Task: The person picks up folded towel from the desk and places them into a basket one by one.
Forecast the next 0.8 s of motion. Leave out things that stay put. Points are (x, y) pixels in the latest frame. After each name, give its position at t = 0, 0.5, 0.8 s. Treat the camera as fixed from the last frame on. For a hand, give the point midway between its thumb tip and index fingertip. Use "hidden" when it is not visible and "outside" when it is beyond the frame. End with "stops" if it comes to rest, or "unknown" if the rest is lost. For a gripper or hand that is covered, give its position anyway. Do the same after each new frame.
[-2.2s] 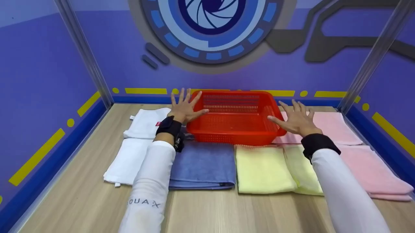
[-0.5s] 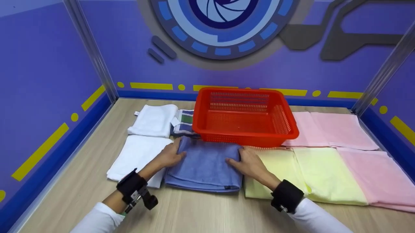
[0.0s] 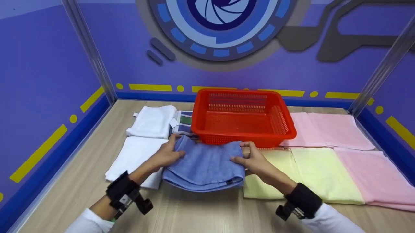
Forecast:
folded blue towel: (204, 164) (227, 119) (233, 101)
left hand: (185, 147) (194, 107) (203, 95)
right hand: (237, 154) (258, 115) (259, 98)

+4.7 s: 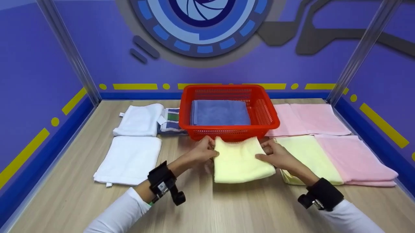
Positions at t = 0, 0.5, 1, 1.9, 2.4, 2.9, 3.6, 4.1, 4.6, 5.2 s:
folded yellow towel: (241, 161) (250, 152) (247, 115) (246, 96) (245, 108) stops
folded yellow towel: (309, 158) (309, 158) (309, 158) (309, 158) (309, 158) (309, 158) (285, 163) (266, 155) (258, 154) (259, 155)
left hand: (219, 154) (224, 146) (228, 109) (230, 98) (231, 111) (218, 133) (226, 166) (234, 159) (230, 159) (231, 153)
right hand: (260, 154) (269, 142) (266, 112) (264, 98) (267, 101) (307, 142) (280, 158) (257, 156) (266, 156) (261, 153)

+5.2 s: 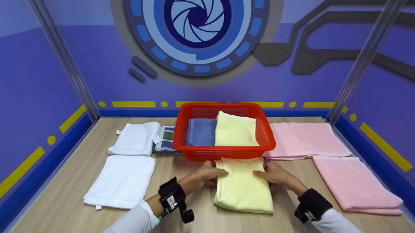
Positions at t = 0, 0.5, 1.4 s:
left hand: (225, 174) (216, 169) unknown

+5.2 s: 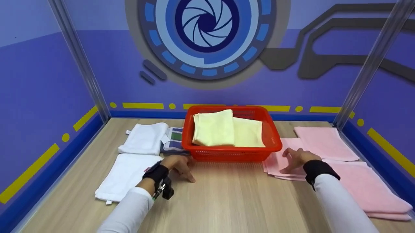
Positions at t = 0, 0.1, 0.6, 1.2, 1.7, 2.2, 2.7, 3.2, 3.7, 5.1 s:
folded pink towel: (288, 159) (288, 162) (295, 177) (297, 190) (294, 190) (284, 192) (257, 189) (239, 186) (235, 185) (239, 186)
right hand: (283, 167) (284, 170) (296, 186) (302, 197) (298, 197) (286, 198) (259, 196) (240, 194) (254, 181) (259, 186)

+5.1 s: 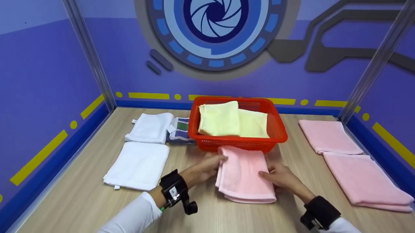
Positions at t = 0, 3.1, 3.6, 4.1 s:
folded pink towel: (244, 175) (251, 120) stops
folded pink towel: (365, 180) hidden (348, 184) (334, 186)

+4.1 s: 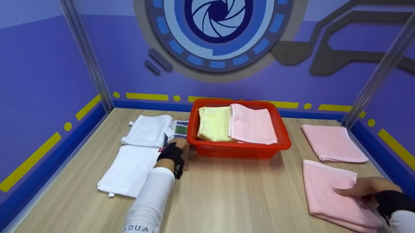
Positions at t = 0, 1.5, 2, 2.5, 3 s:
folded pink towel: (338, 195) (260, 186) (239, 184) (233, 181) (229, 186)
right hand: (346, 194) (270, 182) (250, 177) (248, 170) (245, 186)

